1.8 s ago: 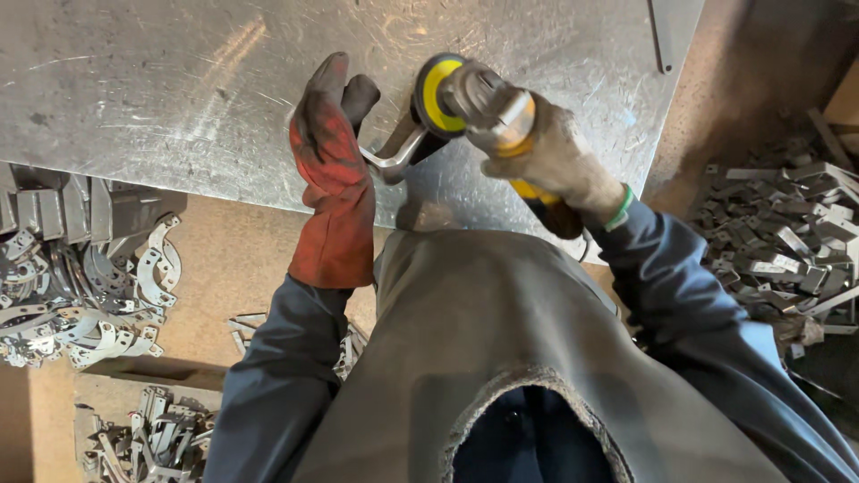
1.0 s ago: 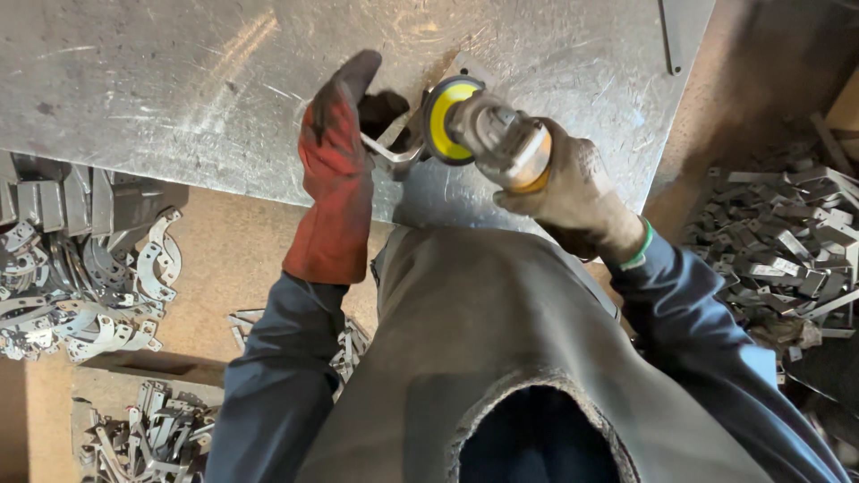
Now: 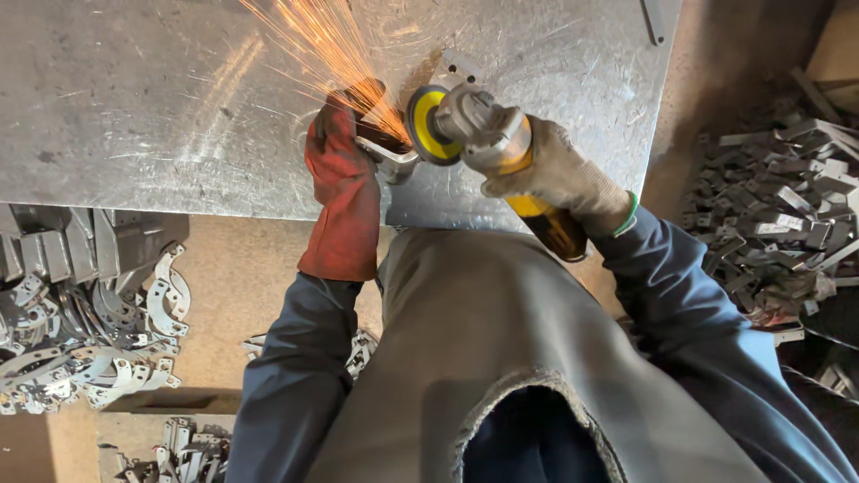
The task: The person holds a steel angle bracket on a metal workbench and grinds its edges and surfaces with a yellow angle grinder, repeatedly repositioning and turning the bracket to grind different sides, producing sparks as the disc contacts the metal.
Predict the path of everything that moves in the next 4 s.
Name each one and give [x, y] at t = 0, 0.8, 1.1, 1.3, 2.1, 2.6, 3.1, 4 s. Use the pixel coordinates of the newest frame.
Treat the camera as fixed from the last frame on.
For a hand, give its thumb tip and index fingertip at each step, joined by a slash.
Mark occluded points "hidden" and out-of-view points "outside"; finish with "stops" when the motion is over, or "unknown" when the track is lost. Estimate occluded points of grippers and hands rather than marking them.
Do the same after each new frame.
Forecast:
yellow angle grinder: [502, 148] [480, 110] [532, 123] [566, 163] [509, 200] [555, 201] [588, 201] [647, 188]
steel angle bracket: [407, 134] [414, 129] [436, 122] [438, 118] [456, 112] [463, 102] [443, 103] [443, 128]
left hand: [335, 102]/[354, 99] [325, 104]/[354, 89] [389, 154]/[350, 87] [419, 171]/[390, 105] [435, 172]/[418, 118] [462, 159]/[430, 112] [378, 128]/[329, 85] [432, 175]/[366, 131]
right hand: [489, 194]/[486, 137] [479, 149]/[508, 83] [512, 162]/[545, 101] [531, 193]/[553, 142] [486, 230]/[503, 181] [531, 223]/[541, 191] [562, 224]/[572, 191] [613, 206]/[632, 172]

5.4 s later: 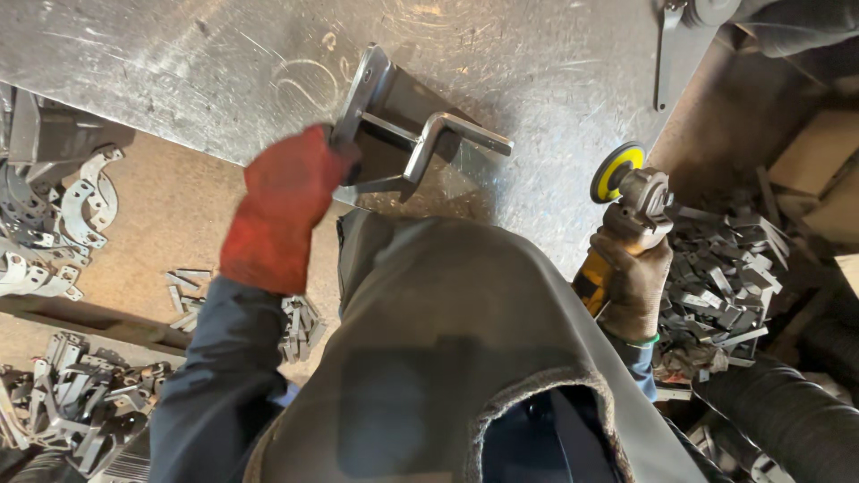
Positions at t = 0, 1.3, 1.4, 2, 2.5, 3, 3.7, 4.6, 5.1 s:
yellow angle grinder: [631, 228] [605, 227] [594, 225] [525, 211] [457, 175] [430, 151] [450, 170] [469, 180] [569, 227]
steel angle bracket: [400, 131] [430, 102] [442, 92] [462, 82] [500, 98] [503, 92] [497, 96] [469, 91] [427, 83]
left hand: [357, 144]/[335, 146] [400, 127]/[365, 72] [415, 132]/[395, 82] [437, 139]/[421, 53] [432, 76]/[463, 45] [432, 79]/[462, 45] [429, 72]/[462, 43] [393, 76]/[422, 36] [399, 172]/[351, 80]
right hand: [599, 240]/[621, 208] [571, 240]/[596, 207] [559, 240]/[583, 206] [501, 237]/[524, 192] [445, 214]/[467, 157] [422, 188]/[439, 132] [431, 205]/[459, 149] [450, 211]/[466, 164] [541, 246]/[555, 217]

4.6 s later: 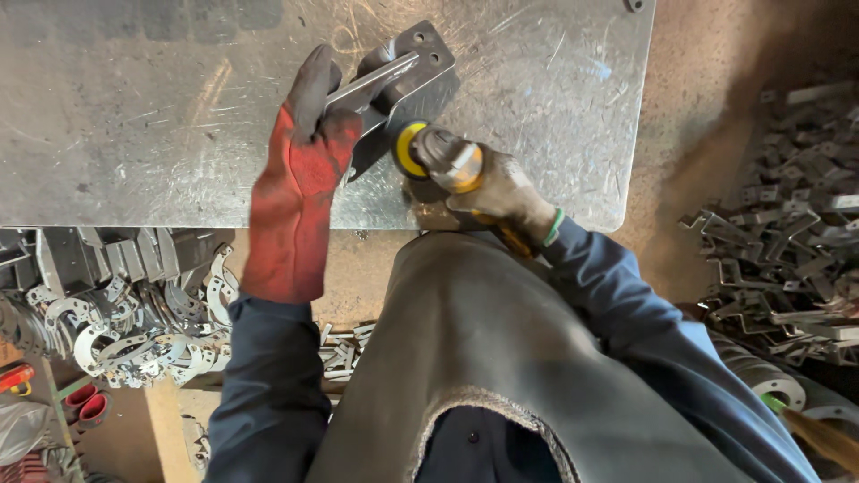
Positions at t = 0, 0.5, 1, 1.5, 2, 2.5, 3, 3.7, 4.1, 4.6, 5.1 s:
yellow angle grinder: [460, 166] [583, 174] [634, 156] [657, 130] [657, 142] [643, 164] [639, 171] [647, 169] [610, 182] [536, 176] [503, 194]
steel angle bracket: [378, 91] [378, 98] [376, 107] [381, 113] [439, 131] [442, 132] [442, 137] [469, 118] [500, 103] stops
left hand: [295, 111]/[321, 65] [388, 184]/[316, 124] [375, 177]/[328, 129] [369, 180]/[351, 151] [424, 186]/[414, 140] [436, 199]/[371, 136] [396, 173]/[400, 164] [473, 199]/[438, 153] [494, 225]/[491, 164] [408, 223]/[377, 179] [365, 257]/[346, 231]
right hand: [450, 203]/[455, 153] [557, 205]/[566, 169] [600, 182]/[614, 143] [624, 156]/[636, 119] [621, 171]/[635, 130] [603, 189]/[623, 150] [602, 194]/[620, 155] [611, 193]/[628, 156] [593, 210]/[597, 165] [516, 208]/[525, 162] [487, 225]/[499, 174]

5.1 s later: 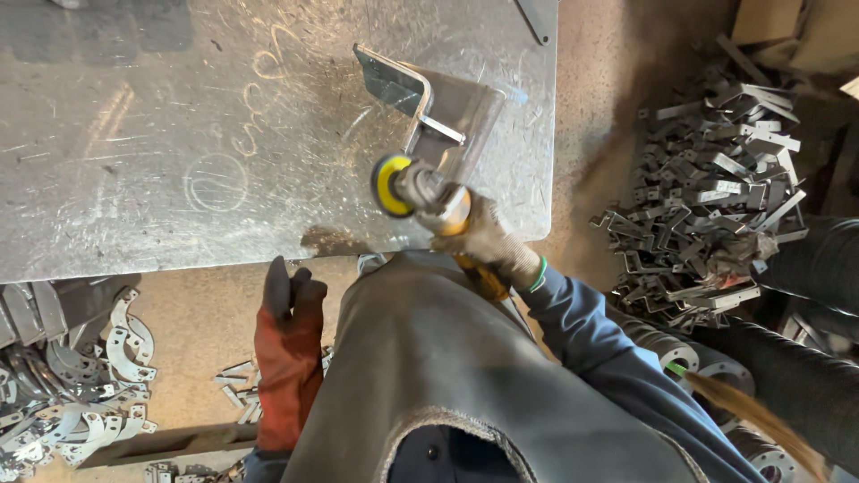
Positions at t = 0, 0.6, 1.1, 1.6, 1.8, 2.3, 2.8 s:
yellow angle grinder: [446, 211] [565, 131] [603, 133] [584, 122] [575, 121] [583, 108] [517, 96]
steel angle bracket: [438, 118] [438, 118] [438, 118] [438, 118] [438, 118] [431, 120] [370, 169]
left hand: [313, 288]/[288, 262] [477, 269]/[484, 211] [504, 259]/[514, 221] [534, 256]/[545, 235] [514, 250]/[520, 232] [444, 198]/[438, 190] [373, 235]/[375, 230]
right hand: [434, 242]/[440, 192] [553, 142]/[548, 107] [602, 117]/[594, 102] [561, 151]/[545, 135] [563, 152]/[540, 133] [595, 133]/[549, 112] [532, 93]/[471, 107]

